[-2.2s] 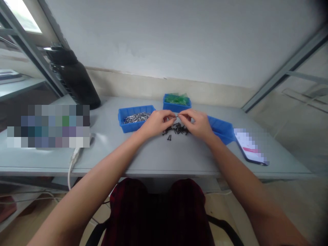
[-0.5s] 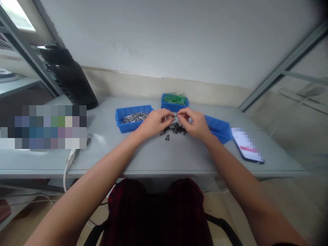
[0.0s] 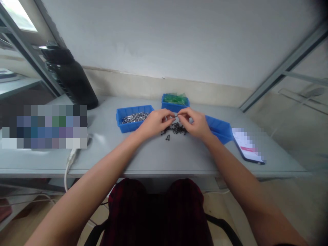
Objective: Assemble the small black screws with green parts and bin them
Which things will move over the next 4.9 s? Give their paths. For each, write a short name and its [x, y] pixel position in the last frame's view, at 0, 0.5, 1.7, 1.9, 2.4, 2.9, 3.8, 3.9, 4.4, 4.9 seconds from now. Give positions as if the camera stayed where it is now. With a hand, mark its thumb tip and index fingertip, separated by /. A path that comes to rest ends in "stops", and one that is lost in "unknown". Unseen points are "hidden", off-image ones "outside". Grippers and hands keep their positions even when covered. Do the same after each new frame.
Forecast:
small black screw: [176, 115] [176, 116] [177, 114] [177, 114] [177, 114] [176, 115] [188, 119] hidden hidden hidden
left hand: [173, 119]/[175, 120] [173, 119]/[175, 119] [173, 117]/[175, 117] [173, 117]/[175, 117] [174, 117]/[174, 117] [174, 116]/[176, 116] [177, 120]/[178, 117] [177, 123]/[177, 123] [171, 135]/[167, 137] [165, 138]/[165, 141]
right hand: [179, 117]/[177, 117] [180, 116]/[178, 116] [180, 115]/[179, 116] [180, 115]/[179, 116] [180, 116]/[179, 116] [175, 120]/[174, 122] [194, 120]/[192, 121] [206, 118]/[204, 119] [180, 117]/[174, 113] [176, 119]/[171, 116]

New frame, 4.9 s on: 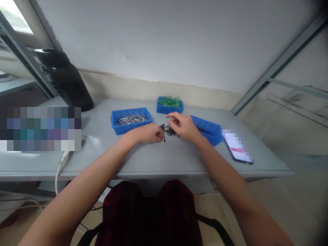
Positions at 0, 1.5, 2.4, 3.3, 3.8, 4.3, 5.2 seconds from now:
small black screw: hidden [166, 119] [166, 119] [166, 119] [166, 120] [166, 119] [177, 116]
left hand: [159, 139]/[159, 143] [165, 121]/[165, 121] [164, 121]/[164, 121] [164, 121]/[164, 123] [164, 122]/[163, 123] [164, 121]/[163, 122] [166, 123]/[165, 123]
right hand: [169, 122]/[165, 119] [168, 121]/[164, 123] [168, 121]/[166, 124] [168, 121]/[166, 125] [168, 122]/[166, 125] [168, 121]/[166, 125] [176, 118]/[173, 119]

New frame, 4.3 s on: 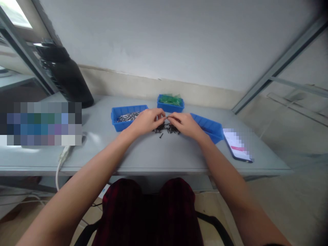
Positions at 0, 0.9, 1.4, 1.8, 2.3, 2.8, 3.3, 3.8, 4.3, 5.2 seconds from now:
small black screw: [167, 117] [178, 114] hidden hidden hidden hidden hidden hidden hidden hidden
left hand: [165, 119]/[164, 120] [167, 121]/[166, 121] [159, 136]/[158, 140] [162, 135]/[161, 140] [161, 132]/[161, 134] [161, 116]/[164, 116] [163, 113]/[166, 113] [164, 116]/[167, 116] [162, 116]/[164, 117] [162, 118]/[164, 118]
right hand: [169, 119]/[167, 122] [177, 115]/[174, 116] [189, 111]/[186, 109] [170, 117]/[164, 115] [173, 113]/[168, 113] [173, 116]/[165, 113] [170, 114]/[167, 114] stops

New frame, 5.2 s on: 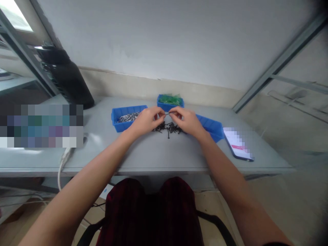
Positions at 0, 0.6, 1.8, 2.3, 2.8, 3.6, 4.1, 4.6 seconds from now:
left hand: [162, 118]/[164, 118] [162, 118]/[164, 118] [163, 115]/[164, 116] [165, 118]/[166, 119] [163, 118]/[165, 119] [165, 116]/[166, 117] [167, 132]/[164, 132] [162, 133]/[163, 135]
right hand: [171, 115]/[169, 114] [171, 115]/[169, 115] [169, 117]/[167, 117] [170, 115]/[169, 114] [170, 115]/[169, 115] [170, 119]/[169, 119] [201, 117]/[199, 116] [168, 120]/[164, 118]

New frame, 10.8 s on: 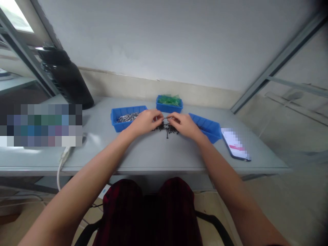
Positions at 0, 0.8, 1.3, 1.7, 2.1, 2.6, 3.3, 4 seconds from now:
left hand: [161, 119]/[161, 122] [161, 120]/[161, 122] [161, 119]/[161, 122] [161, 119]/[162, 122] [161, 119]/[161, 122] [161, 119]/[161, 122] [164, 118]/[163, 121] [169, 137]/[164, 136]
right hand: [168, 119]/[165, 120] [168, 120]/[165, 120] [168, 119]/[165, 120] [168, 119]/[166, 119] [168, 119]/[166, 120] [168, 119]/[166, 120] [169, 118]/[167, 119] [198, 117]/[196, 116]

